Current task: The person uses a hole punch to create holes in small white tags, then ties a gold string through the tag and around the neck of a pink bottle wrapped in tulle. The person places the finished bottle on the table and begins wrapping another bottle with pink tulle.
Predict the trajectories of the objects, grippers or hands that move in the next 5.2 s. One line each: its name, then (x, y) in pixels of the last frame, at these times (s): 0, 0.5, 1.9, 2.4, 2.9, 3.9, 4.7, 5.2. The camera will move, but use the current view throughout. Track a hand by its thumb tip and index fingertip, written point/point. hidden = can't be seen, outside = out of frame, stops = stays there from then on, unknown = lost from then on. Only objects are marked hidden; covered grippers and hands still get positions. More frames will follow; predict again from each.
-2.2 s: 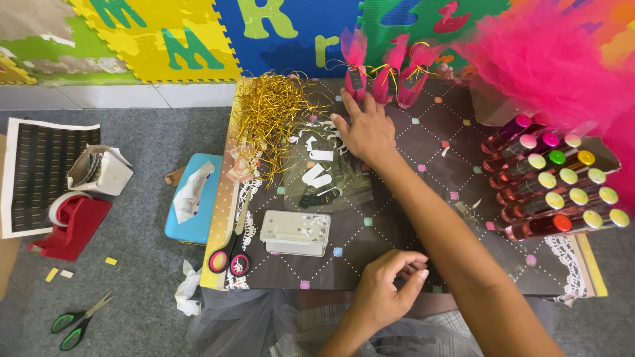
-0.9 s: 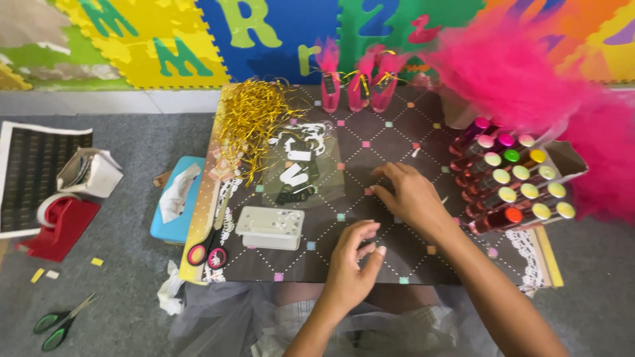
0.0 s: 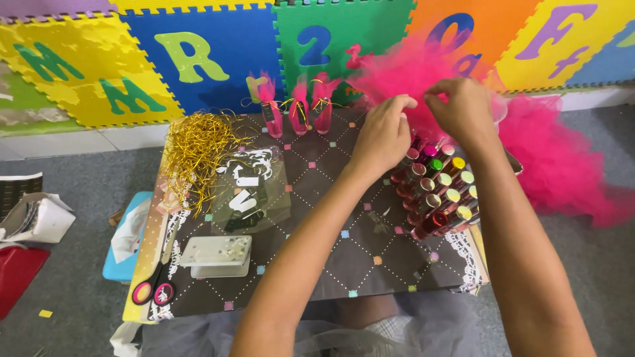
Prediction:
sheer pink tulle square: hidden (459, 78) (542, 78) (401, 251) (350, 257) (330, 234) (338, 233) (338, 233)
left hand: (400, 118)/(414, 104) (427, 115)/(423, 104) (467, 88)/(463, 69) (315, 232)/(325, 171) (312, 266)/(326, 197) (288, 278)/(294, 269) (353, 246)/(331, 212) (351, 243)/(331, 205)
right hand: (427, 95)/(425, 95) (471, 62)/(466, 65) (610, 56)/(613, 68) (420, 188)/(415, 189) (374, 175)/(371, 177) (391, 255)/(379, 252) (359, 198)/(357, 192) (355, 202)/(351, 189)

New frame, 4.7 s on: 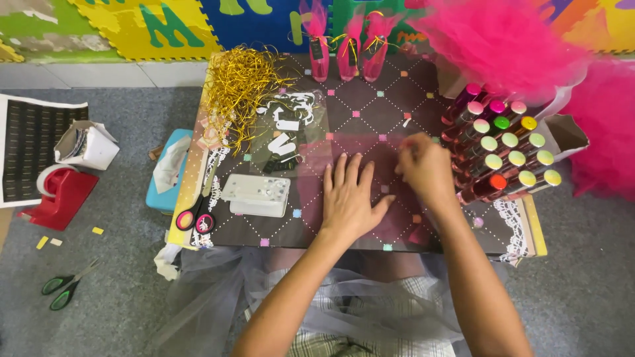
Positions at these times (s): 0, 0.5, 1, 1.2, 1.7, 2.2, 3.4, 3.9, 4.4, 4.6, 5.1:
pink bottle with red cap: (482, 188) (482, 188) (482, 188) (482, 188) (482, 188) (482, 187) (408, 173) (383, 163) stops
left hand: (391, 201)/(371, 163) (390, 197)/(374, 156) (373, 192)/(352, 154) (372, 196)/(348, 152) (386, 198)/(364, 153) (365, 235)/(360, 214) (381, 195)/(372, 155) (386, 201)/(376, 152) (354, 178)/(351, 149) (343, 174)/(345, 147) (301, 142)/(301, 118)
right hand: (403, 152)/(401, 146) (401, 154)/(398, 141) (377, 179)/(385, 155) (374, 182)/(391, 153) (413, 195)/(417, 177) (478, 194)/(506, 179) (405, 176)/(423, 152) (381, 168)/(393, 141) (377, 167)/(392, 138) (376, 167)/(393, 137) (440, 210)/(436, 197)

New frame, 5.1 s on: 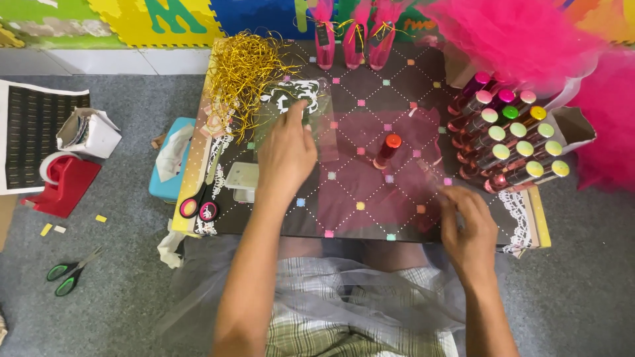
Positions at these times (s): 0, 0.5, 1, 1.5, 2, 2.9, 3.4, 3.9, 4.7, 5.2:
sheer pink tulle square: (379, 174) (378, 173) (377, 168) stops
pink bottle with red cap: (387, 151) (387, 151) (387, 151) (387, 151) (387, 151) (387, 151) (387, 151) (387, 151) (387, 158) (376, 162)
left hand: (306, 131)/(306, 107) (339, 131)/(336, 106) (381, 133)/(386, 127) (381, 127)/(391, 124) (382, 127)/(390, 118) (377, 127)/(389, 123) (389, 127)/(392, 115) (383, 126)/(388, 109) (387, 122)/(395, 115) (386, 126)/(393, 119)
right hand: (444, 201)/(441, 189) (430, 214)/(430, 204) (414, 145)/(419, 139) (401, 129)/(407, 132) (414, 118)/(414, 112) (389, 128)/(403, 107) (387, 138)/(399, 112) (413, 136)/(410, 128) (384, 165)/(387, 142) (376, 171)/(381, 150)

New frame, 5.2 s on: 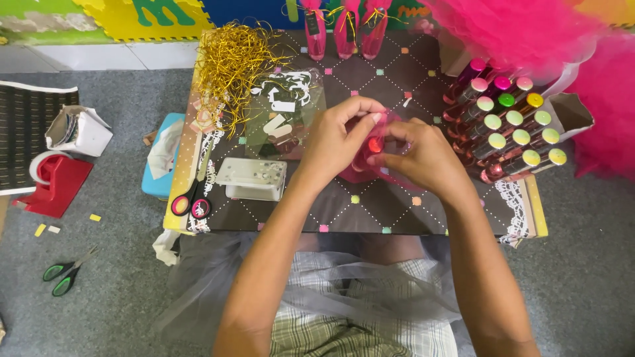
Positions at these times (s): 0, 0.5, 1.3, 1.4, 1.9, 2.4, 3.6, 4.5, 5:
sheer pink tulle square: (373, 157) (375, 154) (377, 152) (377, 153) (379, 152) (381, 147) (365, 147) (375, 140) (372, 143)
left hand: (378, 116)/(386, 109) (378, 119)/(387, 113) (383, 119)/(391, 112) (384, 118)/(391, 111) (384, 112)/(391, 105) (384, 115)/(394, 107) (356, 157)/(335, 136) (368, 128)/(365, 121) (331, 130)/(337, 108)
right hand: (370, 163)/(375, 142) (367, 161)/(375, 144) (367, 163)/(371, 147) (368, 163)/(370, 145) (385, 151)/(384, 133) (372, 146)/(384, 117) (378, 134)/(380, 129) (371, 142)/(376, 129) (377, 139)/(378, 131)

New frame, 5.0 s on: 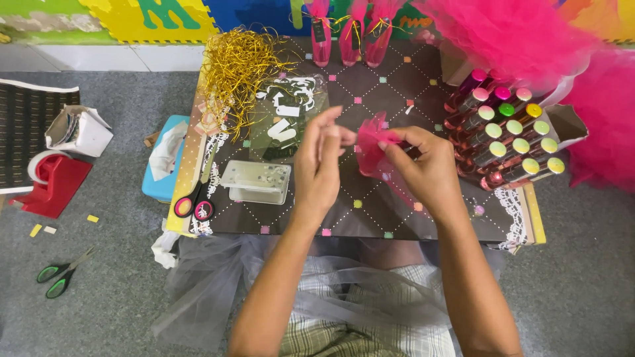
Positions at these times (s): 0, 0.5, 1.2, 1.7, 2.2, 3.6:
sheer pink tulle square: (375, 149) (380, 143) (391, 150) (391, 145) (392, 147) (396, 150)
pink bottle with red cap: (370, 161) (373, 155) (377, 154) (381, 156) stops
left hand: (336, 135)/(342, 114) (387, 157)/(382, 124) (386, 146)/(387, 142) (385, 149)/(388, 145) (386, 148)/(389, 145) (387, 151)/(386, 154)
right hand: (380, 145)/(381, 137) (381, 142)/(377, 138) (393, 201)/(412, 151) (396, 158)/(402, 151) (426, 157)/(439, 150) (399, 164)/(402, 160)

